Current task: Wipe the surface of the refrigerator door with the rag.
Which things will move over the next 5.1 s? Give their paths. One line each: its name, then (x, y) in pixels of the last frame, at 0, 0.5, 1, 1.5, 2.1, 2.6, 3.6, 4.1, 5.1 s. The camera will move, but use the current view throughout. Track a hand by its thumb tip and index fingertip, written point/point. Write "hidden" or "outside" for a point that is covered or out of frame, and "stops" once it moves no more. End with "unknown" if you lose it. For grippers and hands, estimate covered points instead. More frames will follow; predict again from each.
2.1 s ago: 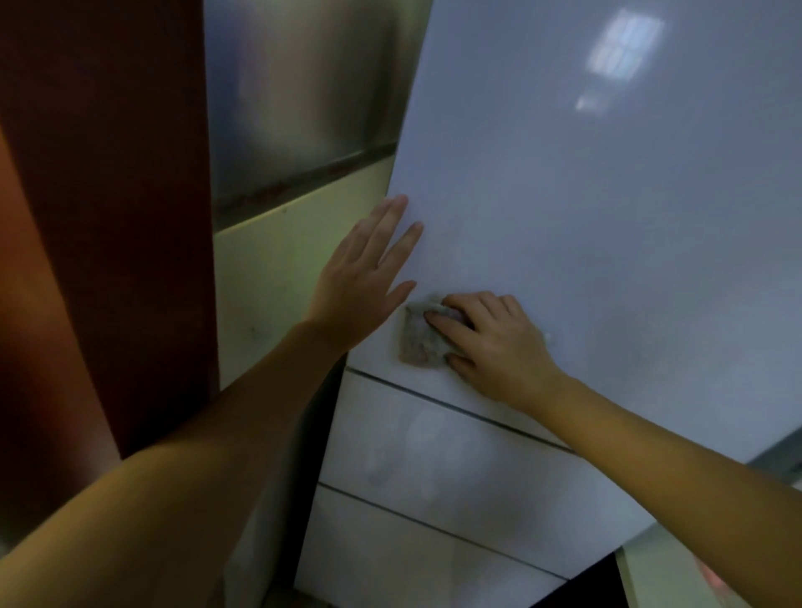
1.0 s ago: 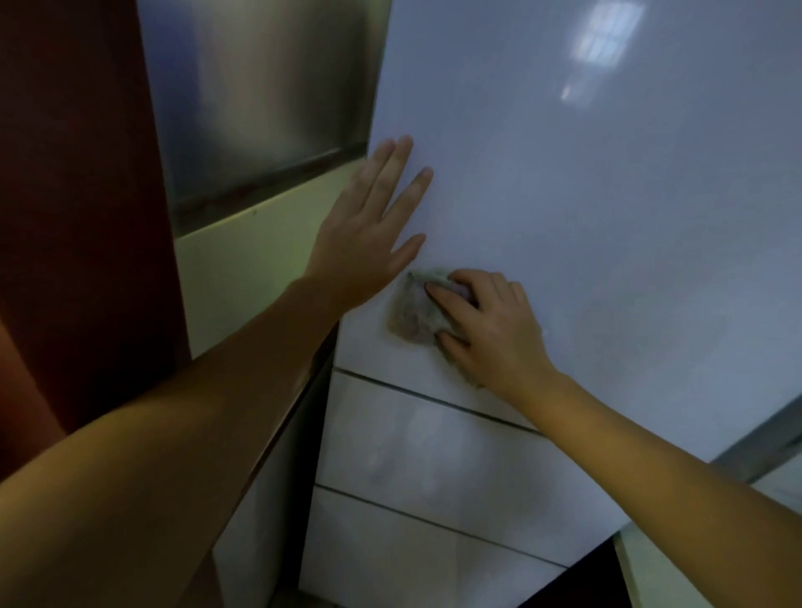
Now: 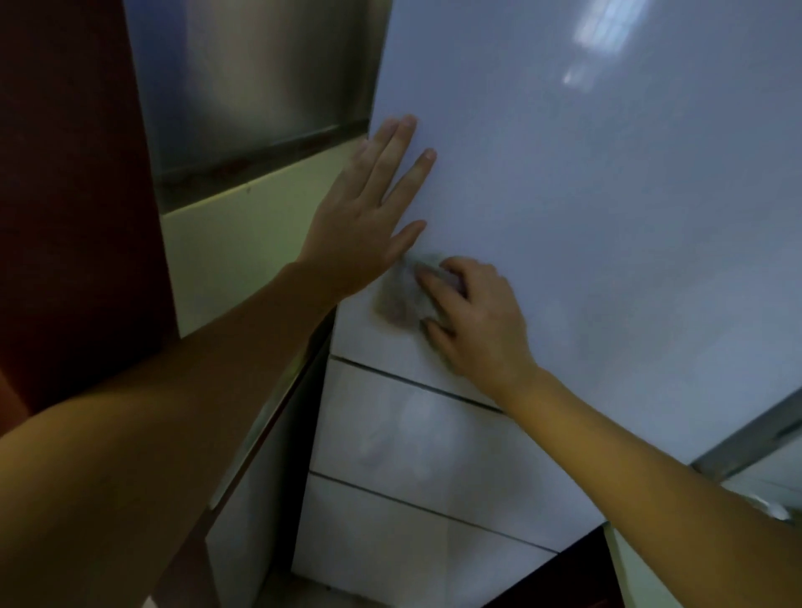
gray rag: (411, 296) (468, 308) (504, 342) (535, 414) (534, 423) (545, 377) (668, 310) (723, 337) (787, 221)
left hand: (422, 211)/(417, 145) (419, 211)/(415, 146) (441, 222)/(422, 146) (528, 264)/(558, 203) (531, 265)/(559, 203) (524, 270)/(560, 204) (546, 261)/(555, 199) (536, 248)/(553, 168) (648, 177)/(684, 81)
right hand: (430, 316)/(428, 273) (490, 332)/(498, 282) (526, 367)/(531, 321) (533, 420)/(565, 397) (540, 419)/(578, 418) (545, 379)/(594, 353) (671, 315)/(731, 277) (728, 343)/(787, 312) outside

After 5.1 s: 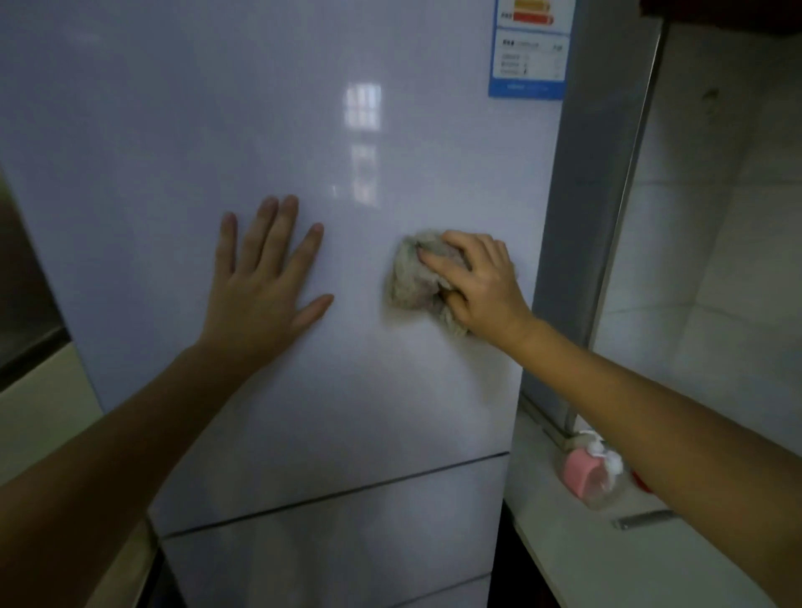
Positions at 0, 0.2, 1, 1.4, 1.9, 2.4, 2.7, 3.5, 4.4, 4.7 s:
gray rag: (426, 276) (431, 388) (314, 129) (302, 240) (262, 201) (216, 315) (286, 478) (359, 456) (414, 389) (415, 458)
left hand: (326, 283)/(306, 221) (326, 284)/(305, 220) (223, 272)/(188, 203) (224, 274)/(186, 204) (176, 283)/(141, 224) (158, 299)/(126, 240) (181, 323)/(134, 254) (280, 367)/(271, 305) (338, 345)/(331, 291) (334, 347)/(328, 293)
right hand: (442, 271)/(426, 246) (441, 384)/(430, 358) (335, 127)/(315, 72) (319, 236)/(300, 198) (280, 194)/(255, 153) (235, 305)/(212, 276) (301, 462)/(279, 456) (378, 441)/(352, 429) (430, 377)/(413, 357) (432, 450)/(412, 429)

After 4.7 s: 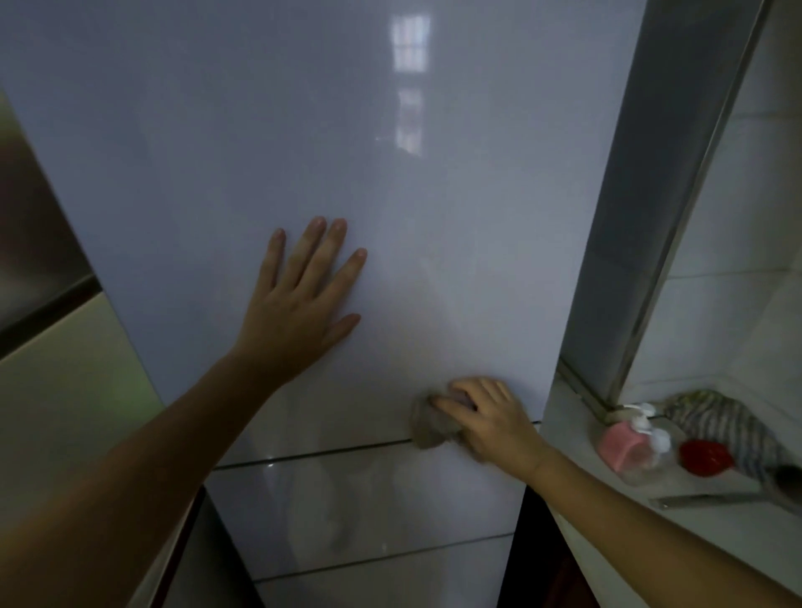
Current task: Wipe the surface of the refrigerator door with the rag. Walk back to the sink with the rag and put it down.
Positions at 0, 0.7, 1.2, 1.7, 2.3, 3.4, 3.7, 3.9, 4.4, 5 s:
gray rag: (439, 420) (375, 380) (412, 451) outside outside hidden hidden hidden hidden hidden
left hand: (354, 302)/(349, 243) (310, 311)/(296, 253) (325, 382)/(313, 341) outside outside unknown
right hand: (456, 414)/(436, 391) (392, 377)/(387, 347) (416, 429)/(422, 398) outside outside unknown

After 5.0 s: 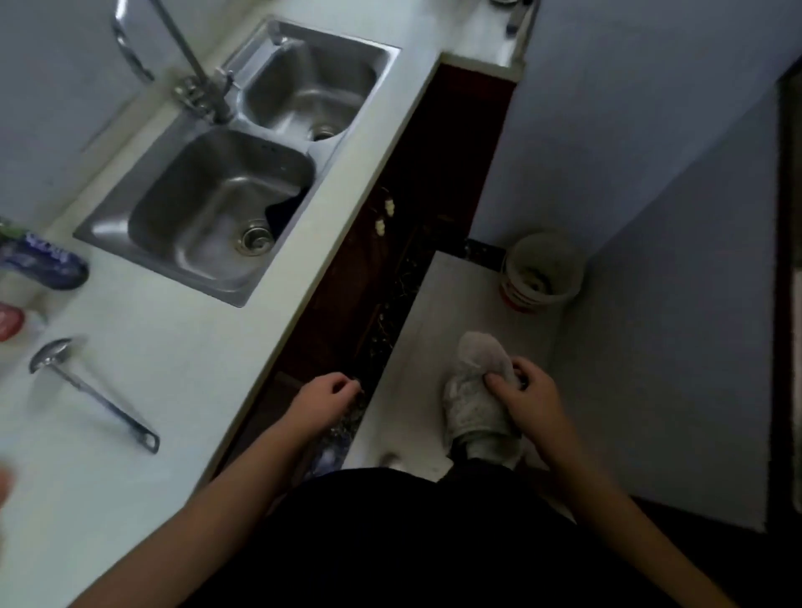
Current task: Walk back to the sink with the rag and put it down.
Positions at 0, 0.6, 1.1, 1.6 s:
gray rag: (480, 399) (350, 295) (179, 325) (143, 336)
left hand: (357, 384)/(355, 398) (283, 453)/(303, 455) (212, 452)/(228, 458) (206, 451)/(241, 459)
right hand: (484, 377)/(492, 369) (332, 282)/(328, 274) (147, 317)/(145, 304) (146, 337)/(123, 314)

